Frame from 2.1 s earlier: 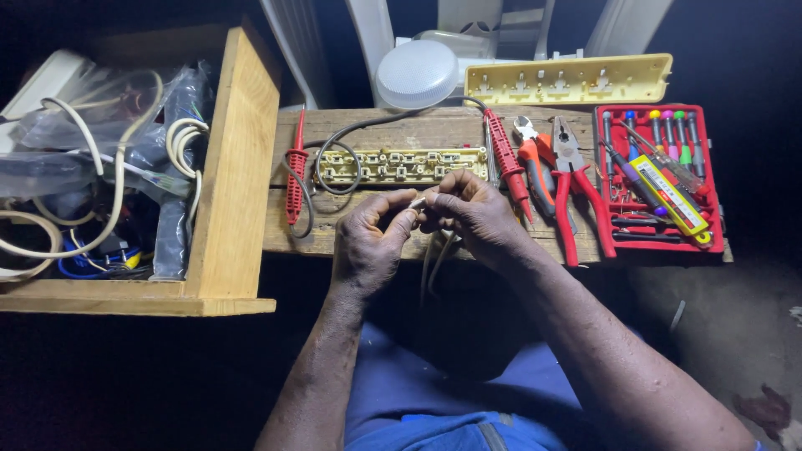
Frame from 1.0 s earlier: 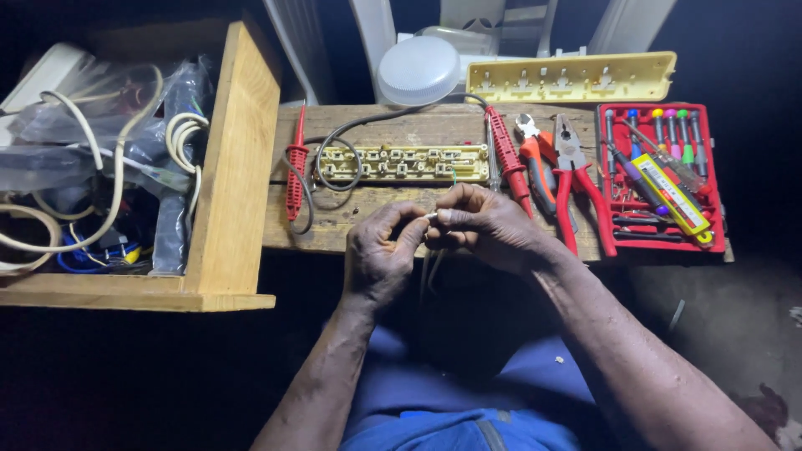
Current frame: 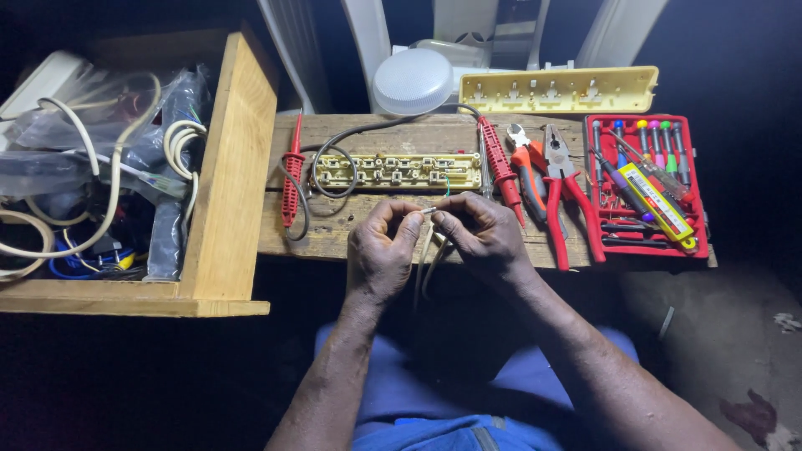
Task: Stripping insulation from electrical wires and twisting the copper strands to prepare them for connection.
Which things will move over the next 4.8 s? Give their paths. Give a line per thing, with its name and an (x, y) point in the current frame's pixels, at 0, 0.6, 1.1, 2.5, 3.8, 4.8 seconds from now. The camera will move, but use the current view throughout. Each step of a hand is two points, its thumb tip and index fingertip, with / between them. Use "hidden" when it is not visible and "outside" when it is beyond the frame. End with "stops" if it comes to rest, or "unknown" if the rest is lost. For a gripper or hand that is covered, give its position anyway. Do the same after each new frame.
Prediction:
orange-handled side cutters: (525, 160) (525, 160) (525, 160) (525, 160) (528, 160) (469, 258)
red combination pliers: (564, 184) (564, 184) (564, 184) (561, 166) (619, 160) (621, 176)
small cartridge fuse: (427, 210) (423, 221) (434, 217) (422, 232) (452, 217) (434, 221)
left hand: (418, 214)/(420, 210) (417, 220)/(420, 216) (377, 205)/(409, 207) (418, 232)/(418, 224) (452, 220)/(451, 210) (431, 225)/(428, 217)
right hand: (433, 210)/(433, 205) (430, 222)/(427, 216) (436, 225)/(435, 219) (544, 189)/(547, 176) (526, 195)/(558, 169) (473, 292)/(470, 288)

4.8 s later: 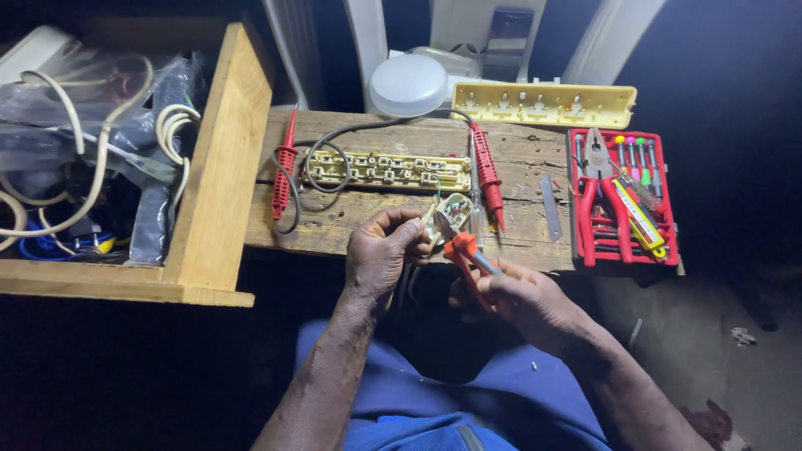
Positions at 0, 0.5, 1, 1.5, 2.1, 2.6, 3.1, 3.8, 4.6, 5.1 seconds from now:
orange-handled side cutters: (464, 251) (445, 257) (435, 252) (434, 249) (437, 252) (437, 253) (434, 249) (529, 195) (517, 194) (517, 194)
small cartridge fuse: (426, 220) (411, 222) (408, 222) (406, 221) (406, 221) (408, 221) (408, 218) (398, 212) (400, 220) (413, 225)
left hand: (423, 224)/(420, 216) (407, 224)/(404, 214) (405, 224)/(403, 214) (404, 221)/(404, 210) (405, 223)/(404, 213) (407, 224)/(406, 212) (407, 218)/(406, 207) (398, 214)/(400, 204) (395, 214)/(397, 209) (408, 219)/(406, 210)
right hand: (463, 287)/(461, 283) (457, 312)/(439, 271) (446, 306)/(433, 278) (451, 300)/(439, 282) (453, 301)/(437, 270) (447, 296)/(435, 266) (418, 281)/(434, 278) (501, 226)/(526, 186) (470, 203)/(471, 197) (410, 231)/(413, 226)

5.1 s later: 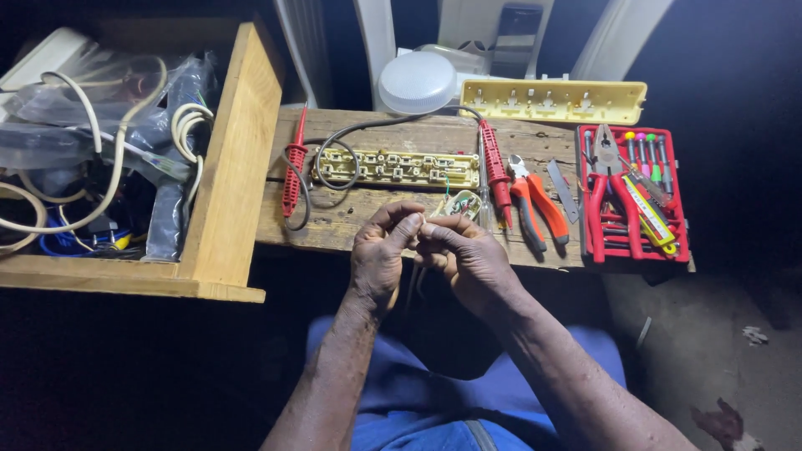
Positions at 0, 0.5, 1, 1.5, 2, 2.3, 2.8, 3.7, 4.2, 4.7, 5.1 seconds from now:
small cartridge fuse: (422, 222) (423, 222) (424, 226) (424, 225) (413, 218) (416, 214) (422, 205) (416, 205) (419, 212) stops
left hand: (418, 216)/(416, 206) (406, 211)/(420, 216) (421, 217)/(419, 218) (428, 233)/(420, 224) (342, 212)/(349, 210) (345, 207)/(347, 211) (398, 204)/(399, 194) (405, 207)/(409, 198) (413, 213)/(414, 206) (407, 213)/(407, 207) (413, 214)/(411, 212)
right hand: (420, 227)/(423, 222) (428, 229)/(432, 220) (422, 229)/(428, 221) (421, 235)/(424, 229) (414, 223)/(417, 217) (418, 221)/(421, 214) (425, 212)/(428, 202) (423, 214)/(423, 202) (430, 217)/(421, 205) (430, 213)/(425, 194) (428, 214)/(420, 208)

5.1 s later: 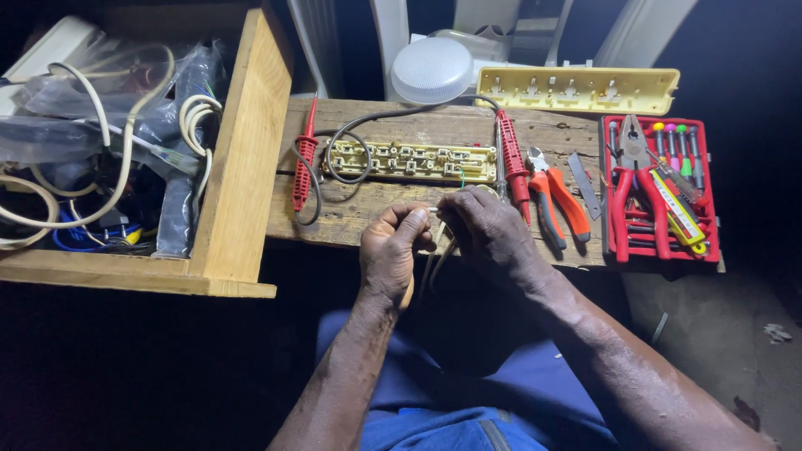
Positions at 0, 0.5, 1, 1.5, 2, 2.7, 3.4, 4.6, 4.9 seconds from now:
orange-handled side cutters: (550, 189) (550, 189) (550, 189) (550, 189) (550, 189) (550, 189) (532, 181) (433, 235) (430, 239)
small cartridge fuse: (432, 209) (438, 218) (435, 212) (436, 223) (405, 210) (403, 220) stops
left hand: (427, 211)/(425, 209) (432, 217)/(433, 208) (424, 208)/(430, 214) (431, 224)/(432, 224) (402, 213)/(403, 200) (402, 226)/(404, 218) (407, 222)/(401, 218) stops
right hand: (443, 212)/(435, 206) (448, 213)/(443, 228) (446, 214)/(444, 214) (440, 222)/(442, 224) (429, 210)/(432, 207) (409, 216)/(414, 216) (497, 182)/(515, 168) (433, 254)/(438, 220) (436, 261)/(436, 224)

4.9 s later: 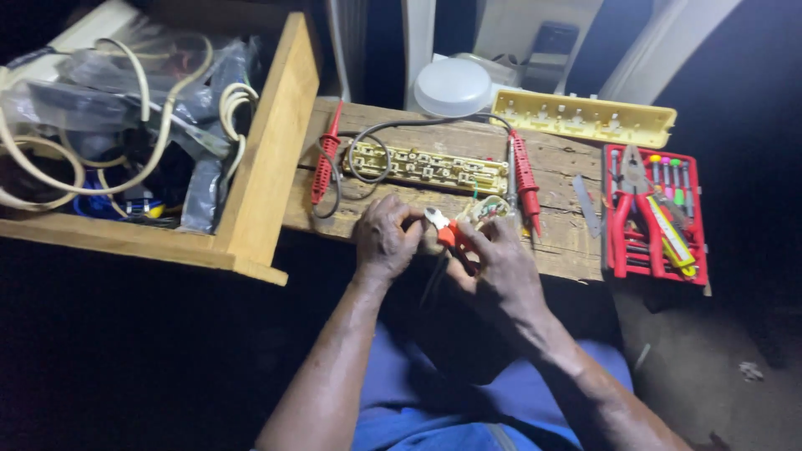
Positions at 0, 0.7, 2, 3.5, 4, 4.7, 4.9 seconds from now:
orange-handled side cutters: (452, 236) (575, 209) (596, 198) stops
small cartridge fuse: (422, 222) (427, 207) (482, 266) (502, 213) stops
left hand: (425, 221)/(420, 218) (428, 212)/(430, 208) (485, 266)/(483, 268) (491, 234)/(482, 217) (492, 234)/(483, 219) (492, 234)/(488, 224) (493, 233)/(488, 226)
right hand: (451, 260)/(455, 225) (563, 234)/(589, 206) (483, 276)/(480, 252) (513, 216)/(507, 207) (508, 212)/(507, 207) stops

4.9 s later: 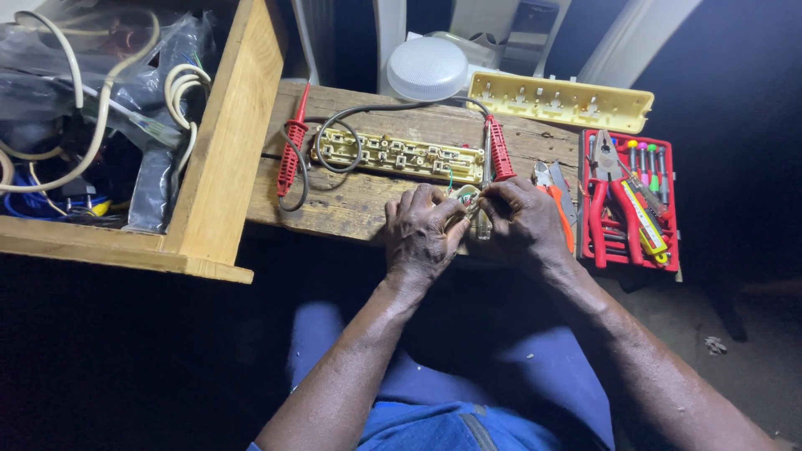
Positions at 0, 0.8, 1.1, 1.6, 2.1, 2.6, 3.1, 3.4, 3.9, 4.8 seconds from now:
open plug with cream cord: (465, 200) (468, 198) (468, 199) (460, 202) (460, 204) (466, 204) (467, 201) (467, 201) (458, 204) (481, 206)
left hand: (466, 223)/(461, 216) (471, 220)/(461, 215) (468, 221)/(461, 206) (465, 224)/(451, 188) (465, 224)/(450, 188) (467, 225)/(460, 209) (473, 221)/(466, 208) (475, 218)/(466, 209) (460, 226)/(457, 191) (436, 211)/(438, 195)
right hand: (482, 200)/(482, 193) (487, 210)/(484, 199) (491, 197)/(483, 189) (479, 199)/(475, 188) (472, 201)/(471, 189) (486, 202)/(479, 186) (464, 208)/(464, 196) (469, 207)/(467, 196) (467, 197)/(467, 190) (494, 205)/(487, 190)

